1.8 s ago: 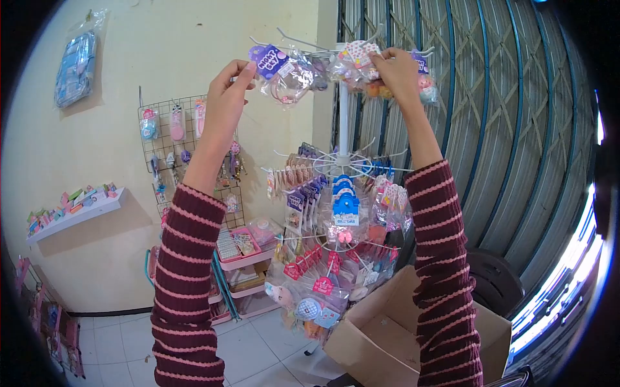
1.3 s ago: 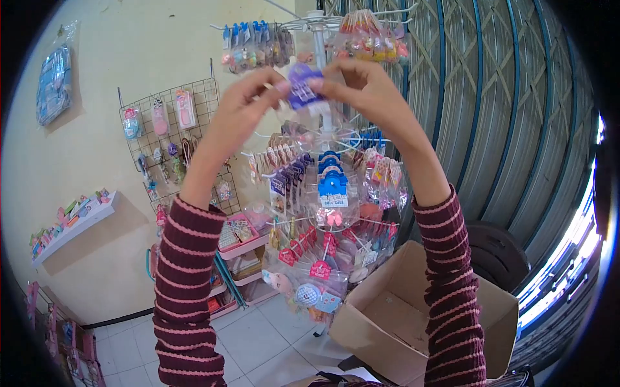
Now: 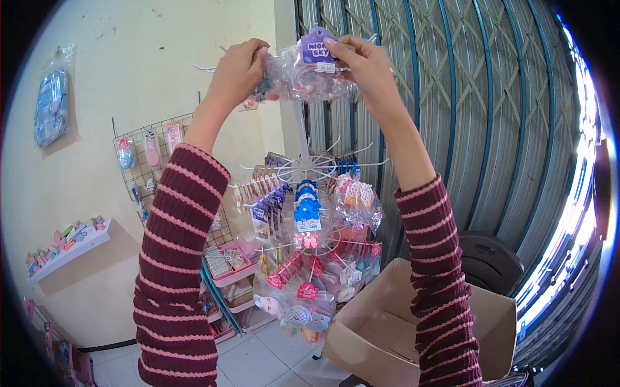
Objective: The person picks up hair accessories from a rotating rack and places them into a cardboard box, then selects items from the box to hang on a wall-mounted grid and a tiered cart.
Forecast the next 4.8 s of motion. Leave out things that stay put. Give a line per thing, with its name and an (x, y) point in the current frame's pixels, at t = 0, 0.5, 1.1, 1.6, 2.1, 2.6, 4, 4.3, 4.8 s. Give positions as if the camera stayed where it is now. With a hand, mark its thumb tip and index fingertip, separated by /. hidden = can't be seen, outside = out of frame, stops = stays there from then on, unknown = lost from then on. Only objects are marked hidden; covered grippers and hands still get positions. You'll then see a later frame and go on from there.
purple-card accessory packet: (318, 63) (327, 67) hidden hidden hidden hidden (328, 79) stops
white rotating display rack: (306, 176) (307, 176) (308, 196) (308, 196) (308, 196) (308, 196) (311, 183) stops
polka-dot packet with pastel beads: hidden hidden hidden hidden hidden (447, 294) (370, 218) (419, 202) (371, 222)
polka-dot packet with yellow charms: hidden hidden hidden hidden hidden (437, 262) (210, 306) (219, 301) (228, 297)
left hand: (264, 48)/(264, 46) (274, 44)/(273, 41) (397, 306)/(400, 313) (425, 332)/(424, 328) (412, 360)/(417, 352) (438, 262)/(440, 266) (203, 310)/(203, 296) (211, 305)/(212, 291) (220, 299)/(221, 285)
right hand: (329, 44)/(327, 52) (329, 44)/(330, 53) (458, 304)/(455, 299) (427, 357)/(427, 352) (428, 366)/(431, 360) (454, 296)/(449, 292) (367, 224)/(370, 220) (420, 199)/(411, 187) (369, 224)/(368, 221)

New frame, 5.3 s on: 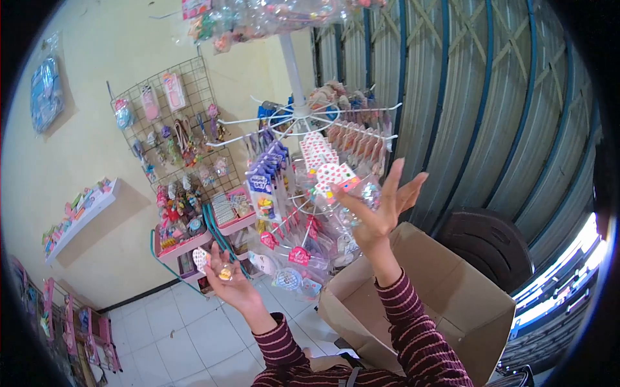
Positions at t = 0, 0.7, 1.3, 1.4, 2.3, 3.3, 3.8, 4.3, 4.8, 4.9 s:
polka-dot packet with pastel beads: (346, 192) (324, 178) stops
polka-dot packet with yellow charms: (212, 265) (236, 256) (341, 236) (364, 228) (437, 33) (362, 3) outside outside outside outside
left hand: (202, 270)/(206, 253) (226, 264)/(235, 249) (288, 260)/(295, 242) (264, 254)/(273, 237) outside outside outside outside outside outside
right hand: (347, 194)/(339, 190) (347, 245)/(335, 238) (344, 241)/(335, 231) (368, 233)/(359, 219) (454, 21)/(434, 30) outside outside outside outside outside

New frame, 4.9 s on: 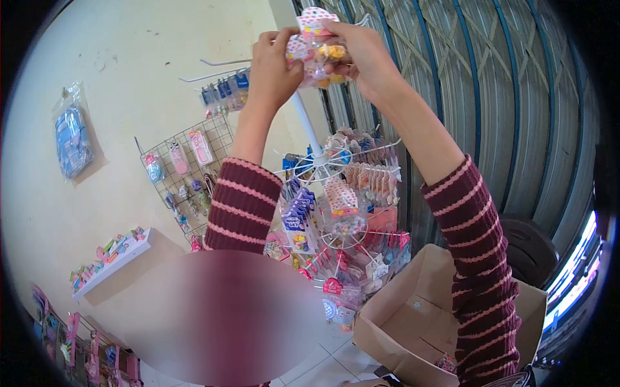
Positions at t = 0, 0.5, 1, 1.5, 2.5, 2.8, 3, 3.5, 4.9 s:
polka-dot packet with yellow charms: (322, 36) (301, 60) (301, 60) (301, 60) (301, 60) (301, 60) (301, 60) (301, 60) hidden
green hair tie on blue card: hidden hidden (459, 339) (415, 373) (453, 325) (444, 260) (388, 275) (346, 307) (349, 277)
blue keychain with white tag: hidden hidden hidden hidden hidden (480, 292) (470, 264) (372, 291) hidden
left hand: (295, 61)/(295, 31) (276, 73)/(255, 51) (470, 299)/(470, 296) (420, 364)/(427, 363) (451, 328)/(447, 327) (445, 264)/(441, 262) (401, 275)/(391, 266) (330, 302)/(336, 294) (266, 244)/(252, 216)
right hand: (330, 22)/(320, 36) (328, 89)/(335, 108) (479, 320)/(475, 318) (460, 354)/(455, 354) (451, 369)/(449, 363) (484, 304)/(480, 290) (476, 288)/(464, 260) (371, 301)/(349, 285) (354, 280)/(360, 284)

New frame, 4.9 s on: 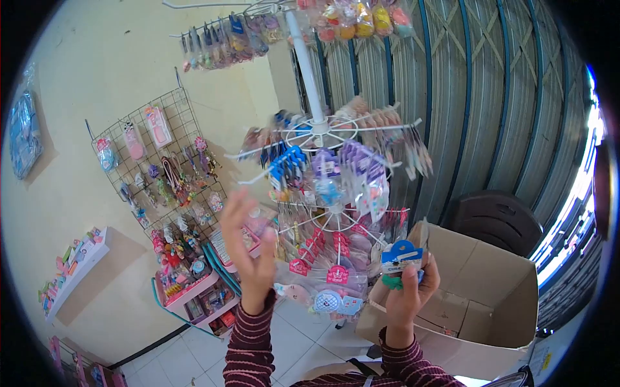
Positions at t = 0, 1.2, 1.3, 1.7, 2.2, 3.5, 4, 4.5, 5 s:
white rotating display rack: (324, 147) (319, 146) (317, 144) (325, 170) stops
green hair tie on blue card: (401, 264) (384, 189) (371, 183) (373, 170) hidden hidden hidden hidden hidden
blue keychain with white tag: hidden (405, 199) (393, 197) (318, 299) (215, 323) (186, 238) (187, 235) hidden hidden
left hand: (286, 237)/(258, 199) (343, 206)/(324, 174) (342, 207)/(325, 177) (283, 297)/(302, 280) (203, 318)/(211, 311) (183, 240)/(183, 239) (186, 237)/(186, 234) (197, 246)/(204, 250) (273, 305)/(283, 316)
right hand: (405, 267)/(409, 270) (393, 184)/(389, 196) (380, 183)/(380, 194) (312, 311)/(314, 307) (216, 331)/(215, 323) (186, 236)/(189, 243) (186, 231)/(189, 237) (208, 243)/(213, 243) (286, 323)/(289, 322)

